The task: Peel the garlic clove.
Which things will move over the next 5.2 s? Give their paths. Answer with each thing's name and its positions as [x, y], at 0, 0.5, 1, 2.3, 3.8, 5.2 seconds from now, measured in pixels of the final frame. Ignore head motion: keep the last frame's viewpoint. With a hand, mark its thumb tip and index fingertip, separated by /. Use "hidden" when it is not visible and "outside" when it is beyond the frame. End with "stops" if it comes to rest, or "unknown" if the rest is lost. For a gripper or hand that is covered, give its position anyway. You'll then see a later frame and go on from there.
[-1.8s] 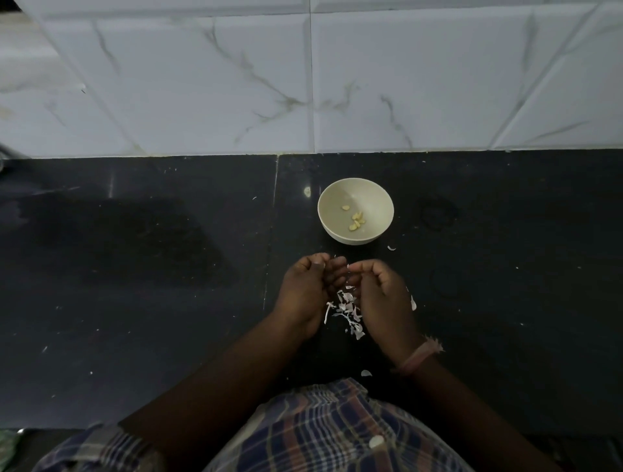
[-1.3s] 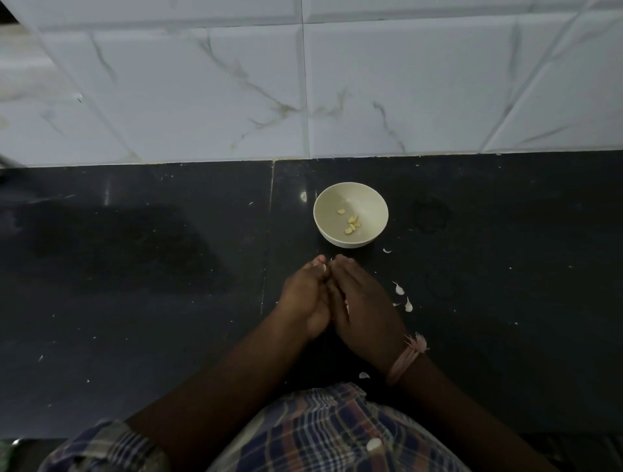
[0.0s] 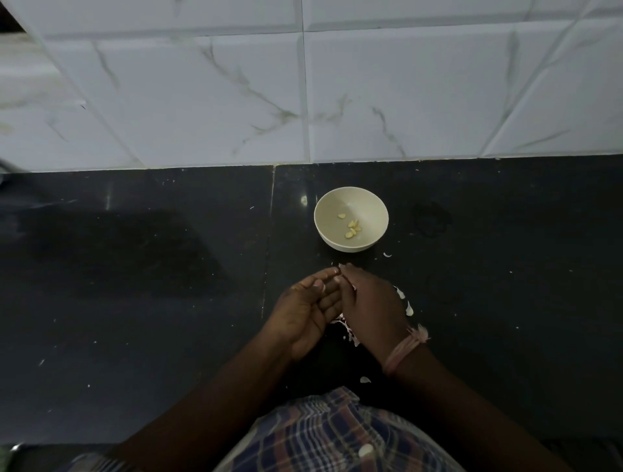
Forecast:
small garlic clove: [323, 287] [332, 290] [336, 293] [327, 280] [338, 284] [337, 288]
left hand: [324, 283]/[342, 273] [333, 285]/[353, 277] [333, 287]/[354, 279] [324, 281]/[329, 272] [334, 289]/[332, 276] [334, 292]/[330, 277]
right hand: [339, 278]/[339, 265] [332, 274]/[328, 270] [355, 269]/[341, 270] [338, 283]/[333, 277] [340, 286]/[339, 290] [342, 292]/[339, 289]

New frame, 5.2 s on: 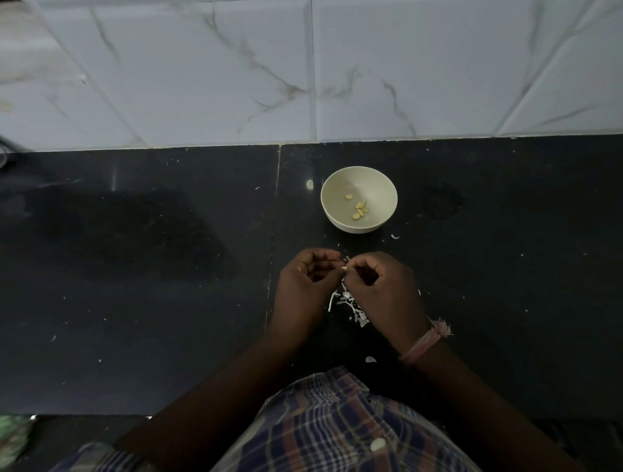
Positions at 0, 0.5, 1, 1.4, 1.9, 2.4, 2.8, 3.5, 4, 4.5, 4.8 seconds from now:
small garlic clove: [345, 269] [345, 267] [347, 267] [341, 264] [339, 260] [337, 253] [347, 251] [344, 252] [356, 261] [356, 259] [360, 260]
left hand: [341, 272]/[338, 257] [342, 270]/[335, 256] [345, 270]/[336, 252] [336, 265]/[332, 250] [333, 261]/[325, 250] [329, 256]/[326, 248] [340, 250]/[331, 236] [340, 257]/[335, 237] [352, 263]/[344, 246] [353, 264]/[345, 249] [356, 264]/[349, 250]
right hand: [349, 272]/[346, 269] [350, 272]/[347, 270] [349, 272]/[348, 272] [369, 261]/[365, 285] [347, 267]/[344, 245] [343, 256]/[339, 238] [352, 254]/[356, 232] [352, 257]/[350, 253] [362, 268]/[359, 266] stops

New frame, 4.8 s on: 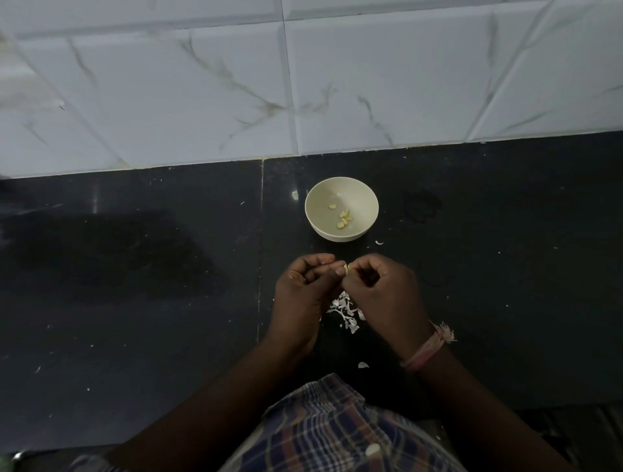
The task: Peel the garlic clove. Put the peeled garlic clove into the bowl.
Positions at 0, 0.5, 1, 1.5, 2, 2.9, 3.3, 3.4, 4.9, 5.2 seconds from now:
small garlic clove: [346, 269] [348, 267] [348, 274] [344, 270] [345, 273] [340, 223] stops
left hand: [342, 272]/[334, 259] [345, 271]/[340, 257] [346, 277]/[341, 266] [343, 274]/[332, 254] [345, 276]/[325, 233] [336, 228]/[327, 216] [332, 234]/[332, 231] [331, 248]/[336, 248] [349, 293]/[356, 290] [347, 286]/[353, 287]
right hand: [347, 275]/[348, 277] [349, 268]/[348, 274] [366, 265]/[359, 269] [353, 268]/[348, 262] [346, 275]/[347, 276] [351, 257]/[348, 272] [357, 275]/[351, 272] [360, 282]/[346, 277] [357, 291]/[351, 283] [357, 292]/[354, 272]

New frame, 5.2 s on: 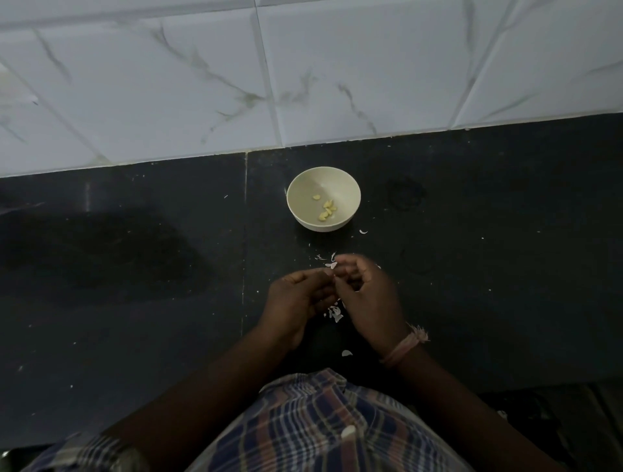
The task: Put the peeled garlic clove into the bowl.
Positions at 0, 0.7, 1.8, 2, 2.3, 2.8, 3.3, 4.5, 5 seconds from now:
small garlic clove: hidden [335, 268] [333, 261] [333, 259] [334, 257] [332, 257] [322, 246] [328, 251] [322, 249]
left hand: [328, 274]/[334, 275] [334, 270]/[334, 266] [330, 260]/[336, 259] [332, 262]/[340, 261] [331, 261]/[339, 262] [327, 259]/[334, 251] [318, 251]/[323, 245] [323, 256]/[328, 248] [318, 254]/[321, 247]
right hand: [338, 280]/[334, 260] [339, 270]/[344, 257] [336, 261]/[332, 265] [336, 261]/[332, 265] [334, 260]/[331, 264] [336, 255]/[327, 264] [339, 262]/[335, 254] [336, 254]/[331, 255] [336, 256]/[334, 250]

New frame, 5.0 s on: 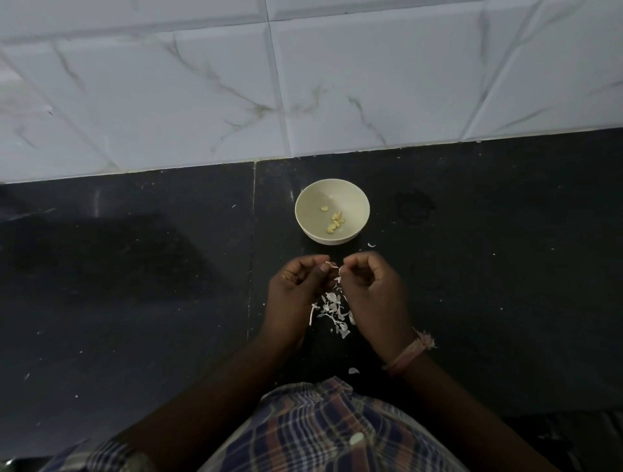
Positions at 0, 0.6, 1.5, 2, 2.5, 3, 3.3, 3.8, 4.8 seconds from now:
small garlic clove: [331, 265] [335, 269] [338, 269] [335, 269] [328, 277] [331, 280] [328, 278] [339, 276] [339, 271]
left hand: [326, 270]/[329, 263] [334, 275]/[333, 264] [337, 274]/[338, 262] [332, 274]/[333, 259] [325, 284]/[331, 277] [324, 286]/[331, 282] [324, 284]/[327, 277] [334, 282]/[338, 276] [336, 277]/[342, 269]
right hand: [344, 272]/[343, 266] [342, 272]/[338, 274] [343, 271]/[336, 276] [341, 269]/[338, 274] [329, 279]/[329, 283] [360, 279]/[352, 285] [346, 278]/[347, 293] [341, 278]/[340, 278] [344, 276]/[342, 275]

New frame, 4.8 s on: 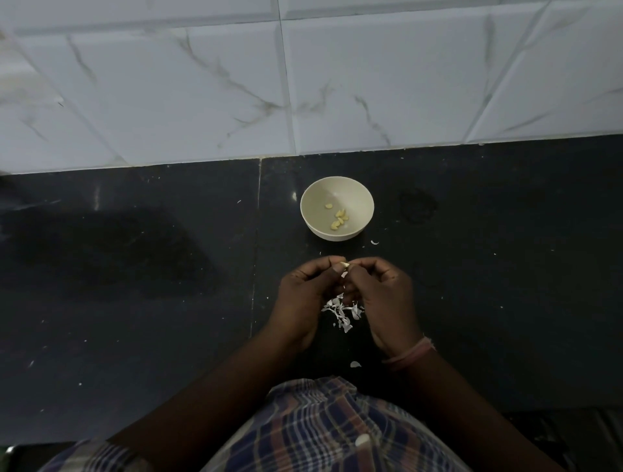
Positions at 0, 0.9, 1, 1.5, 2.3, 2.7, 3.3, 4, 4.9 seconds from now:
small garlic clove: [345, 265] [340, 265] [339, 265] [340, 264] [328, 268] [332, 266] [342, 269] [342, 272] [336, 264]
left hand: [341, 270]/[347, 263] [339, 270]/[346, 269] [339, 269]/[345, 270] [338, 267]/[348, 268] [327, 270]/[331, 265] [329, 267]/[331, 265] [339, 273]/[342, 270] [338, 274]/[340, 270] [330, 267]/[341, 263]
right hand: [350, 270]/[347, 269] [351, 272]/[346, 274] [351, 273]/[346, 275] [351, 271]/[349, 263] [345, 274]/[340, 277] [346, 270]/[342, 276] [342, 271]/[345, 273] [343, 273]/[342, 281] [348, 270]/[344, 275]

